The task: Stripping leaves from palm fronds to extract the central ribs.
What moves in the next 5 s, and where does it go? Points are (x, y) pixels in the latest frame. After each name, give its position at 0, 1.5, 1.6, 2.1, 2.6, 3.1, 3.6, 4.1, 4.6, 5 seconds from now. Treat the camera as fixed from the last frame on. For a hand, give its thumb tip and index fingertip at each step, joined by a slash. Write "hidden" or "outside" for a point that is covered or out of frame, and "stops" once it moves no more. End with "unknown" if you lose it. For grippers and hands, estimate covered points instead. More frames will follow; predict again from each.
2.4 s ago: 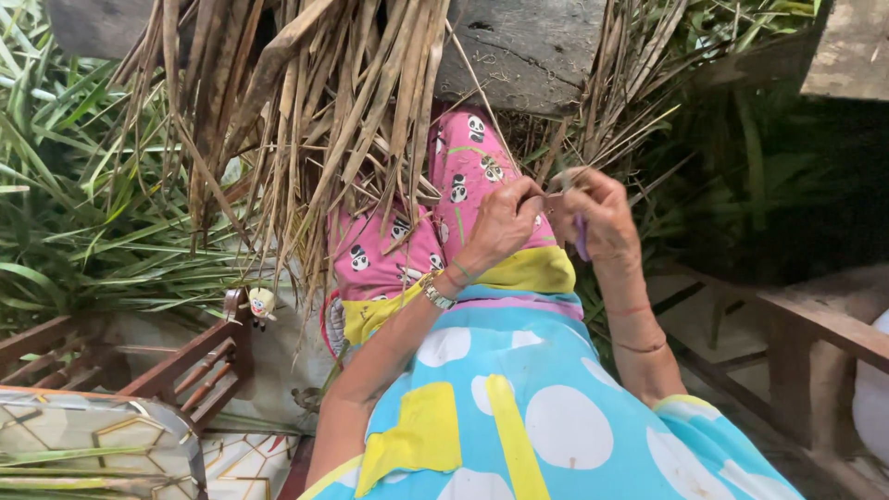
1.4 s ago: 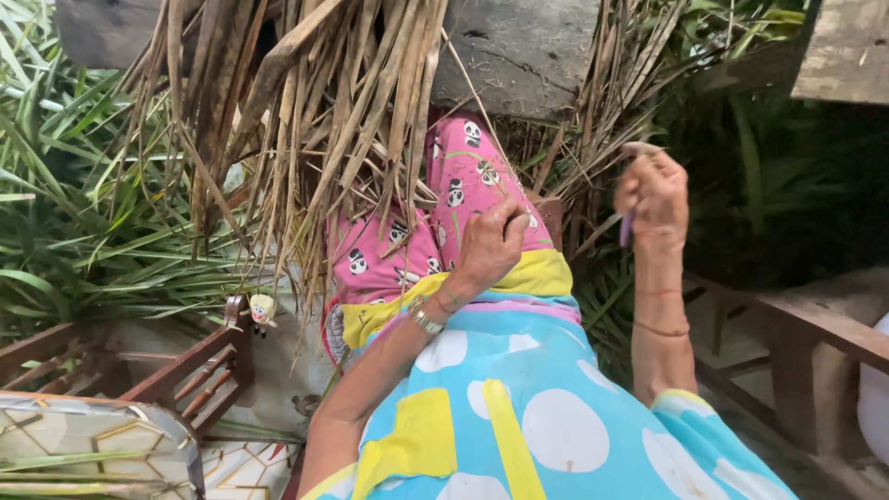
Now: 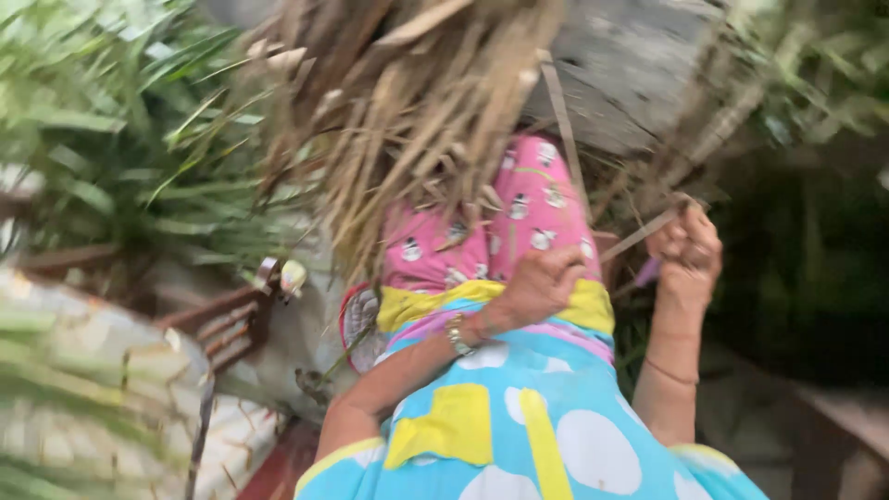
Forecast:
small knife with purple handle: (658, 253) (667, 250) (675, 251) (691, 247) (702, 235) (672, 235) (688, 260) (676, 258) (692, 224) (705, 224)
thin palm rib: (632, 239) (332, 231) (340, 229) (338, 196) hidden hidden hidden hidden hidden hidden
dried palm leaflet with central rib: hidden hidden hidden hidden hidden hidden (377, 35) (436, 25) (538, 79) (584, 86)
left hand: (585, 267)/(587, 272) (305, 275)/(301, 283) (310, 269)/(307, 276) (322, 225)/(322, 216) (324, 188)/(335, 195) (302, 248)/(304, 240) (122, 285)/(90, 271) (476, 13)/outside (618, 103)/(611, 94) (669, 139)/(703, 116)
right hand: (682, 206)/(681, 217) (663, 213)/(670, 224) (671, 212)/(670, 217) (683, 224)/(684, 231) (694, 221)/(698, 230) (654, 236)/(674, 237) (685, 261)/(684, 267) (672, 256)/(672, 258) (676, 217)/(715, 178) (686, 222)/(693, 217)

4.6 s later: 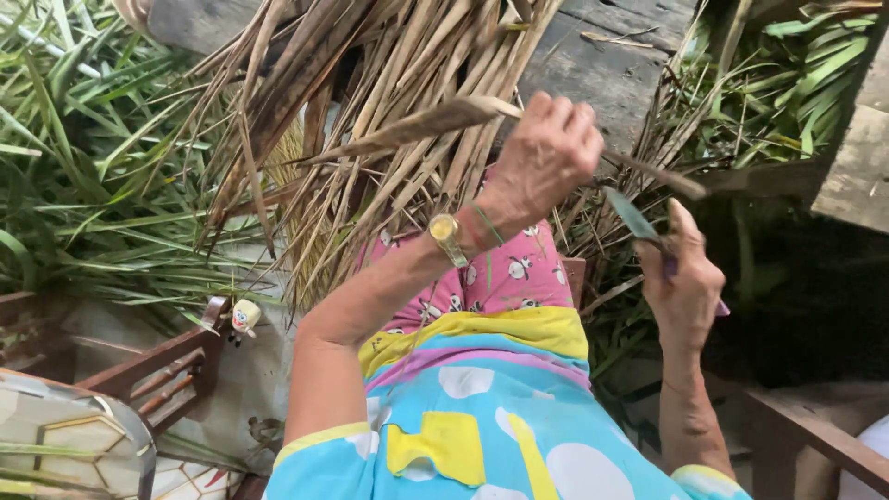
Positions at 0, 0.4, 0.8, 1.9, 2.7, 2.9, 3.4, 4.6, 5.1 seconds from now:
small knife with purple handle: (660, 247) (665, 246) (652, 270) (624, 302) (615, 294) stops
dried palm leaflet with central rib: (511, 112) (563, 120) (699, 196) (657, 188) (654, 200) stops
left hand: (586, 135)/(580, 127) (642, 170)/(672, 148) (622, 275)/(622, 257) (590, 252)/(592, 240) (578, 258)/(576, 255) stops
right hand: (644, 241)/(677, 204) (648, 244)/(654, 239) (656, 245)/(652, 259) (618, 307)/(618, 305) (609, 296)/(609, 296) (609, 295)/(606, 297) stops

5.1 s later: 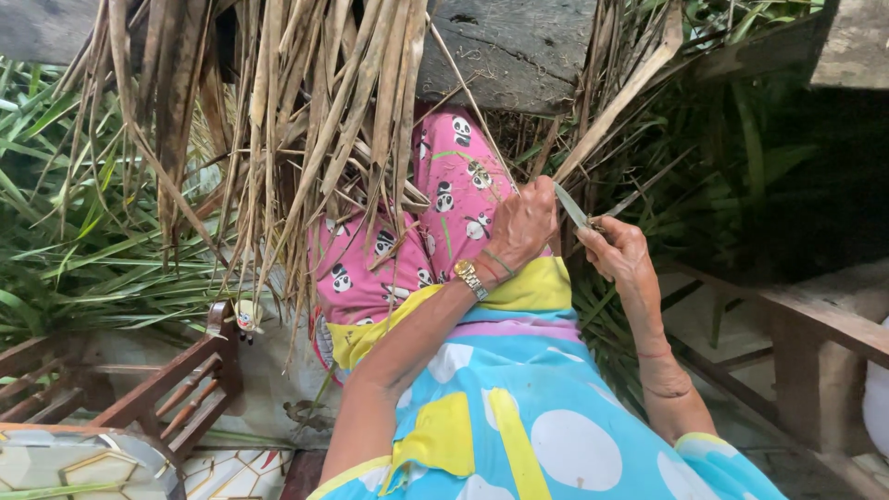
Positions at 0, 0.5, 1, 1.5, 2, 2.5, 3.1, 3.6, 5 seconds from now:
small knife with purple handle: (590, 231) (592, 207) (657, 117) (642, 180) (615, 185) (598, 198) (588, 208) (623, 199) (575, 191)
dried palm leaflet with central rib: (611, 115) (608, 111) (618, 124) (638, 119) (654, 123) (655, 126) (650, 121) (634, 92) (621, 82)
left hand: (544, 198)/(545, 196) (544, 197)/(543, 195) (550, 205)/(548, 204) (566, 187)/(560, 185) (573, 186)/(578, 190) (574, 178)/(575, 180) (596, 164)/(598, 167) (577, 174)/(579, 169) (573, 173)/(572, 175)
right hand: (582, 232)/(578, 238) (573, 201)/(581, 192) (634, 104)/(649, 112) (648, 124)/(625, 140) (603, 162)/(604, 172) (591, 164)/(590, 177) (584, 185)/(581, 198) (622, 191)/(618, 182) (570, 179)/(572, 164)

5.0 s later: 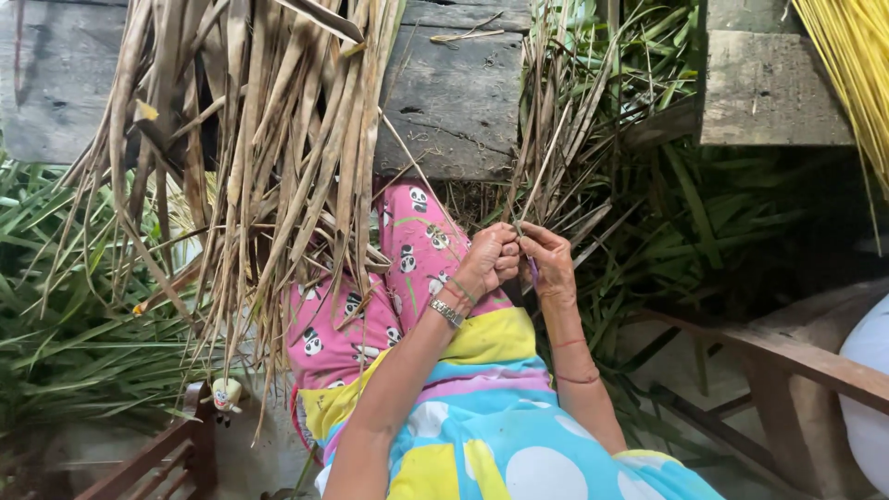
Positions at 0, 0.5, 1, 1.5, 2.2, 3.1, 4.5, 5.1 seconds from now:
small knife with purple handle: (526, 247) (525, 251) (553, 247) (557, 231) (526, 251) (575, 211) (593, 204) (574, 236)
dried palm leaflet with central rib: (549, 156) (541, 153) (569, 168) (566, 181) (549, 190) (567, 195) (569, 201) (566, 191)
left hand: (519, 232)/(518, 234) (515, 231)/(512, 232) (530, 251)/(526, 255) (529, 269)/(524, 273) (509, 245)/(512, 244) (507, 271)/(507, 274) (497, 279)/(495, 284) (505, 264)/(511, 270)
right hand: (520, 237)/(521, 224) (514, 235)/(514, 222) (538, 227)/(537, 215) (560, 189)/(552, 204) (522, 251)/(523, 226) (584, 168)/(573, 165) (601, 168)/(588, 166) (582, 194)/(571, 187)

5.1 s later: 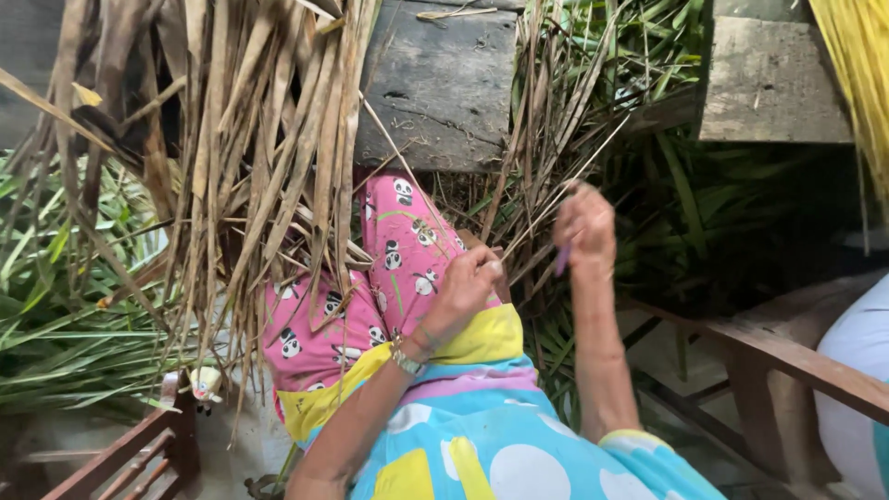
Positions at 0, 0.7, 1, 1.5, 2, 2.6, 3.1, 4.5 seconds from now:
small knife with purple handle: (568, 233) (521, 274) (541, 252) (564, 213) (540, 234) (544, 275) (512, 334) (556, 250)
dried palm leaflet with central rib: (563, 190) (542, 206) (550, 201) (559, 191) (532, 188) (542, 221) (484, 292) (542, 238)
left hand: (497, 266)/(502, 273) (510, 255)/(505, 259) (507, 276)/(504, 284) (469, 310)/(464, 317) (421, 261)/(426, 259) (300, 269)/(292, 254) (462, 306)/(467, 296) (491, 305)/(492, 313)
right hand: (578, 190)/(567, 182) (511, 260)/(505, 245) (538, 220)/(533, 213) (572, 167)/(558, 169) (533, 186)/(536, 197) (533, 228)/(530, 251) (495, 317)/(485, 299) (559, 203)/(549, 200)

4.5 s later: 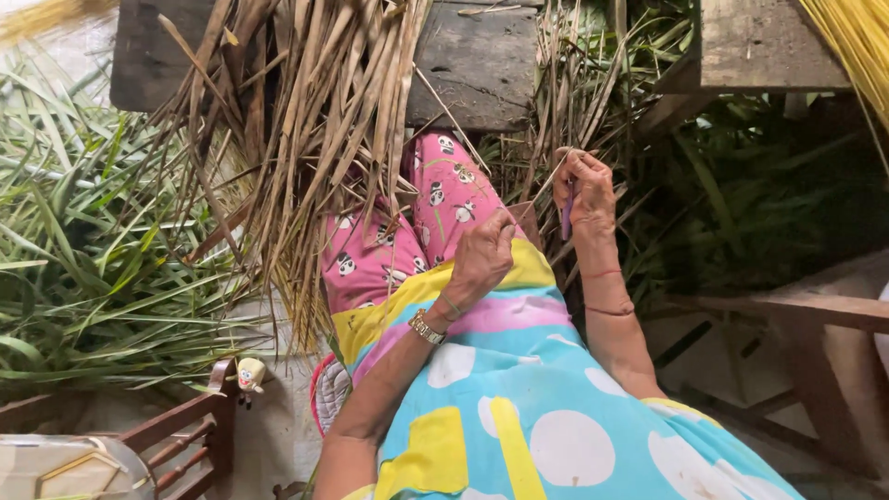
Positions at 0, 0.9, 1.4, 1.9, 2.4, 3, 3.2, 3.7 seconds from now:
small knife with purple handle: (569, 194) (550, 224) (568, 213) (612, 209) (549, 244) (587, 222) (619, 201) (609, 233)
dried palm leaflet with central rib: (554, 172) (555, 182) (554, 188) (568, 195) (531, 207) (555, 221) (427, 208) (179, 330)
left hand: (511, 226)/(512, 234) (516, 221)/(518, 229) (513, 237)/(513, 247) (494, 235)/(496, 245) (512, 232)/(513, 241) (503, 254)/(507, 257) (427, 246)/(429, 245) (122, 358)/(123, 351)
right hand: (569, 149)/(560, 150) (541, 200)/(534, 194) (567, 168)/(562, 177) (608, 167)/(604, 168) (542, 207)/(543, 220) (593, 181)/(596, 172) (617, 170)/(610, 175) (596, 196)/(592, 205)

